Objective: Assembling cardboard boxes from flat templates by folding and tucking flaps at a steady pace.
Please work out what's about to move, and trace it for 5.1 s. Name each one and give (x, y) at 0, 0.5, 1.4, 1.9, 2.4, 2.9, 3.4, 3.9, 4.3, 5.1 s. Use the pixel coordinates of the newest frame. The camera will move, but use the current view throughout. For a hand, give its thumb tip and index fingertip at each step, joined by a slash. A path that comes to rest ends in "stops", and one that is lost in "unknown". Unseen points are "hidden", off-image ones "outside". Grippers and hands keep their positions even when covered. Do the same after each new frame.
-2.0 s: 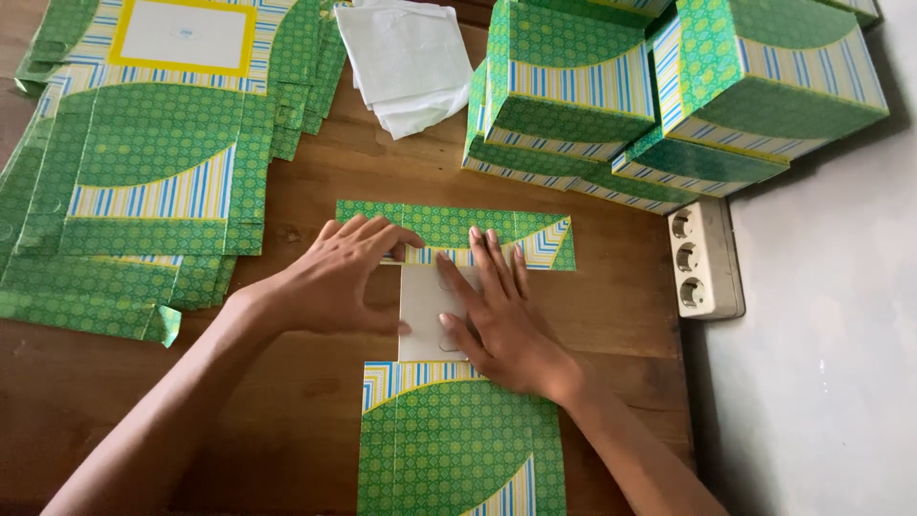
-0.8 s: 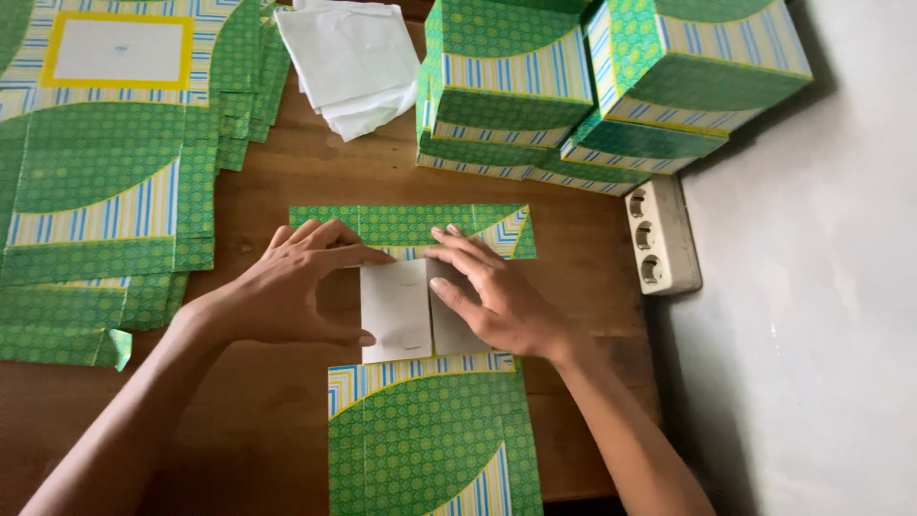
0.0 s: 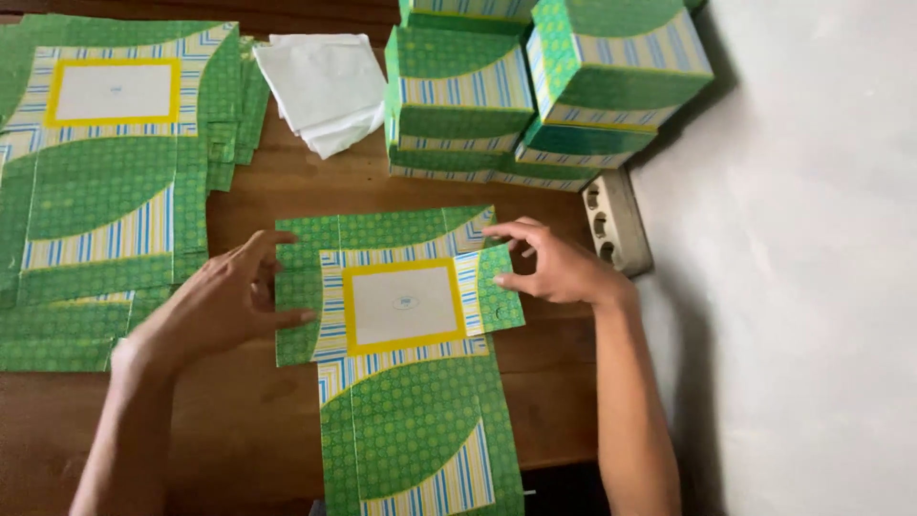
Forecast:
green patterned flat cardboard box template: (410, 376) (356, 378) (373, 417) (384, 417) (382, 390) (394, 368) (400, 363) (378, 360) (375, 359) (369, 358)
left hand: (310, 323)/(297, 247) (223, 301)/(179, 268) outside (499, 499)/(512, 458) (472, 458)/(479, 320) (480, 430)/(498, 300) (480, 428)/(499, 301) (478, 328)/(475, 253) (491, 404)/(497, 295) (491, 419)/(496, 298)
right hand: (497, 283)/(481, 235) (477, 268)/(467, 243) (535, 227)/(480, 260) (524, 254)/(504, 236) (601, 422)/(587, 411) (579, 459)/(592, 481) (588, 439)/(584, 376) (490, 442)/(475, 416) (514, 437)/(526, 378) (501, 287)/(523, 243)

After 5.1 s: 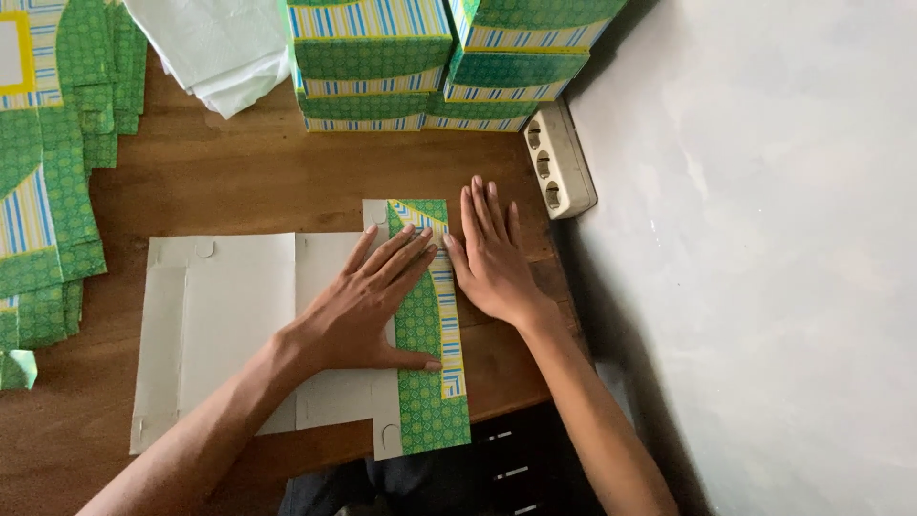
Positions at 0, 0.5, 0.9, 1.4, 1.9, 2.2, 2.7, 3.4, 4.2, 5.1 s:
green patterned flat cardboard box template: (309, 330) (310, 329) (311, 328) (311, 329) (309, 331) (308, 332) (308, 331) (308, 334) (310, 352) (306, 377)
left hand: (445, 373)/(437, 250) (443, 373)/(436, 251) (439, 370)/(439, 248) (444, 374)/(437, 253) (444, 373)/(438, 249) (443, 374)/(436, 250) (437, 369)/(439, 247) (437, 372)/(419, 220) (256, 496)/(200, 396) outside/(76, 430)
right hand: (445, 239)/(464, 189) (448, 330)/(468, 274) (454, 375)/(474, 310) (443, 292)/(464, 234) (442, 265)/(463, 212) (446, 324)/(463, 264) (450, 365)/(473, 300) (443, 310)/(457, 249) (420, 322)/(388, 337) (513, 323)/(504, 316)

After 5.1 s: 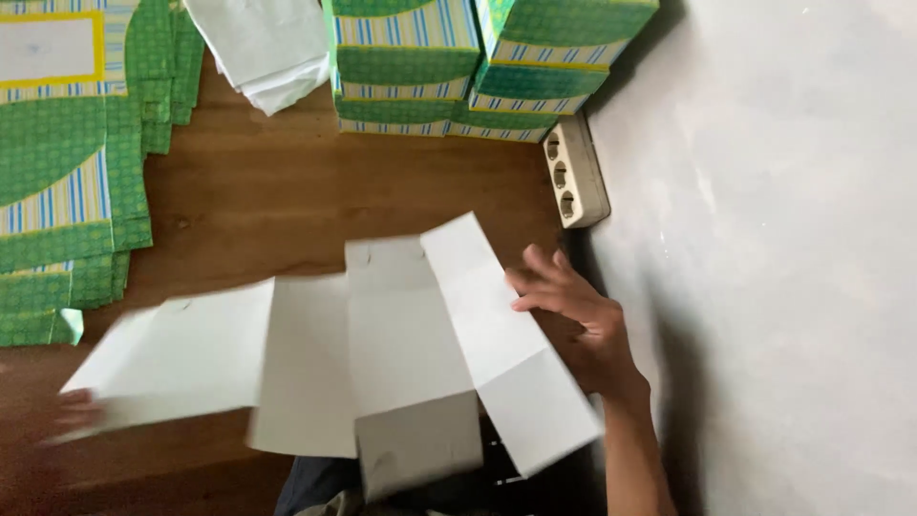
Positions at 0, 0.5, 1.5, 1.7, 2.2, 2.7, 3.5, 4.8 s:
green patterned flat cardboard box template: (322, 358) (281, 315) (308, 312) (305, 311) (300, 314) stops
right hand: (522, 318)/(514, 311) (510, 285)/(509, 268) (482, 303)/(468, 291) (447, 327)/(434, 300) (429, 331)/(420, 297) (435, 361)/(460, 300) (430, 277)/(459, 221) (431, 342)/(462, 272)

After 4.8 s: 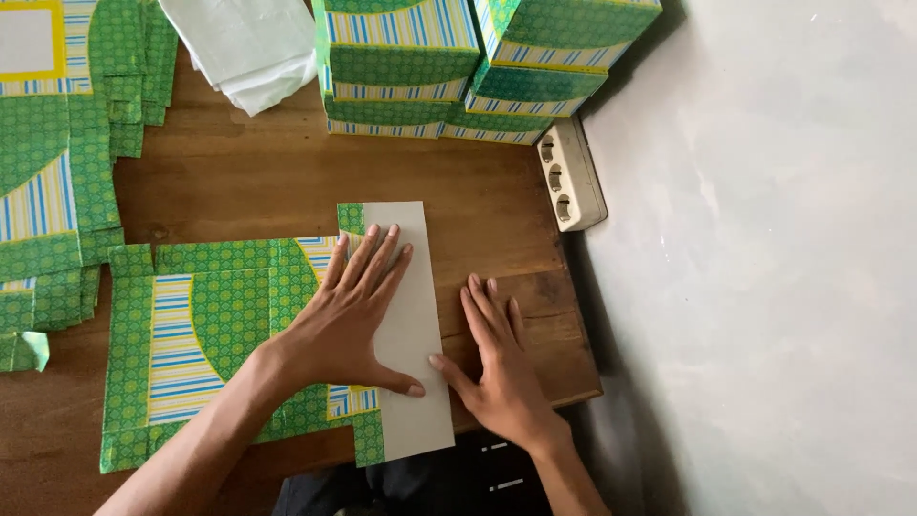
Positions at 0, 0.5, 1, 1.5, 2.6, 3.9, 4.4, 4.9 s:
green patterned flat cardboard box template: (291, 338) (290, 339) (291, 339) (289, 341) (287, 344) (298, 394) (182, 438) (295, 221)
left hand: (424, 398)/(410, 247) (423, 400)/(410, 249) (423, 399)/(410, 248) (422, 397)/(411, 250) (401, 338)/(354, 253) outside/(136, 503) unknown
right hand: (433, 358)/(462, 285) (426, 265)/(447, 215) (425, 319)/(447, 260) (432, 391)/(461, 309) (429, 321)/(440, 259) (461, 339)/(481, 324) (400, 393)/(389, 355) (330, 407)/(329, 404)

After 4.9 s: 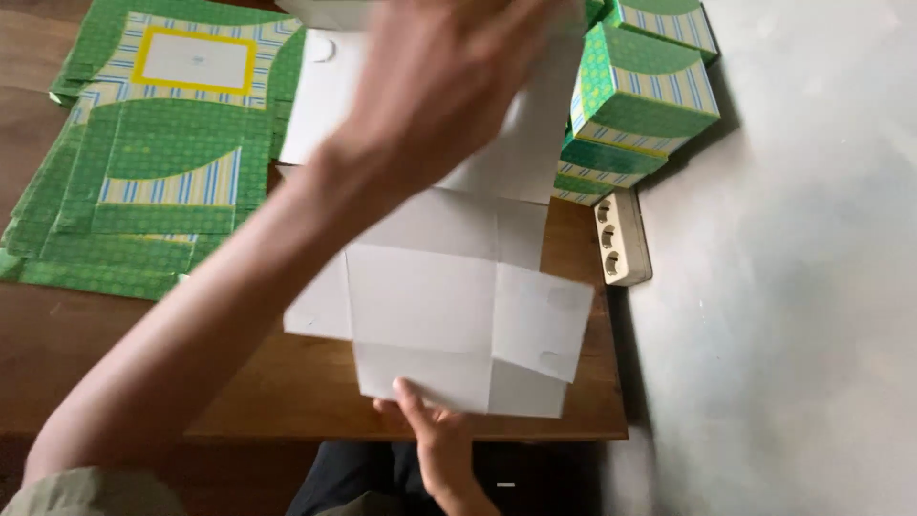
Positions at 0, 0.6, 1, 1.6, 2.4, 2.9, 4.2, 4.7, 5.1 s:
green patterned flat cardboard box template: (427, 222) (449, 278) (447, 283) (437, 287) stops
left hand: (533, 47)/(571, 31) (529, 172)/(579, 140) (490, 381)/(500, 312) (484, 410)/(489, 316) (477, 368)/(490, 328) (476, 412)/(479, 354) (475, 414)/(474, 383) stops
right hand: (398, 385)/(394, 385) (424, 394)/(401, 387) (436, 410)/(413, 412) (546, 421)/(534, 414) (487, 416)/(478, 395) (488, 414)/(504, 360) (485, 395)/(508, 348) (480, 360)/(498, 316) (484, 419)/(504, 371)

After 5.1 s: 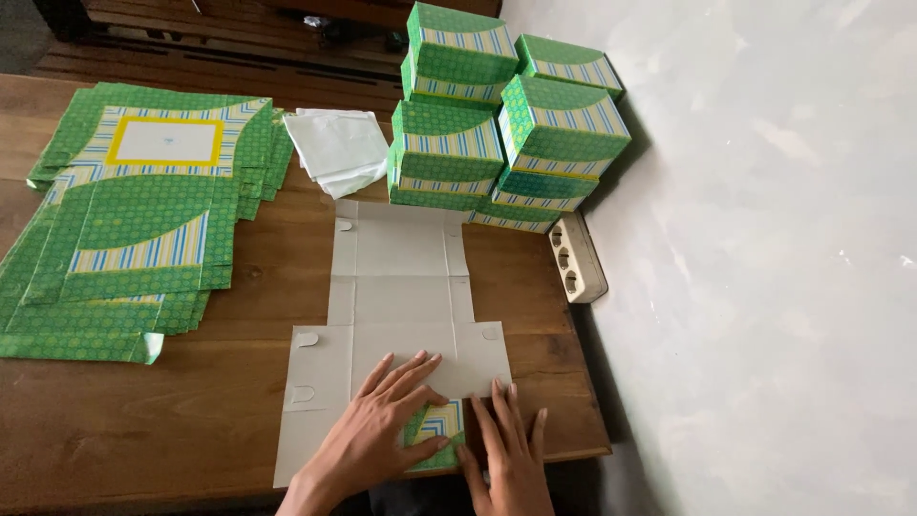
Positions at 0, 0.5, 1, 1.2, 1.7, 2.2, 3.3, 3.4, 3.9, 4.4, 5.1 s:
left hand: (449, 440)/(444, 409) (449, 442)/(449, 407) (445, 431)/(439, 393) (400, 414)/(400, 386) (293, 486)/(282, 442) (286, 482)/(290, 473) (360, 418)/(369, 385) (361, 423)/(368, 383) (366, 469)/(371, 380) (362, 423)/(368, 376) (360, 439)/(370, 381)
right hand: (460, 446)/(474, 394) (458, 409)/(475, 359) (471, 453)/(449, 392) (461, 481)/(426, 391) (381, 456)/(375, 404) (371, 468)/(372, 410) (381, 471)/(391, 407) (380, 471)/(391, 408) (382, 472)/(391, 407) (398, 443)/(386, 410) (403, 438)/(386, 412)

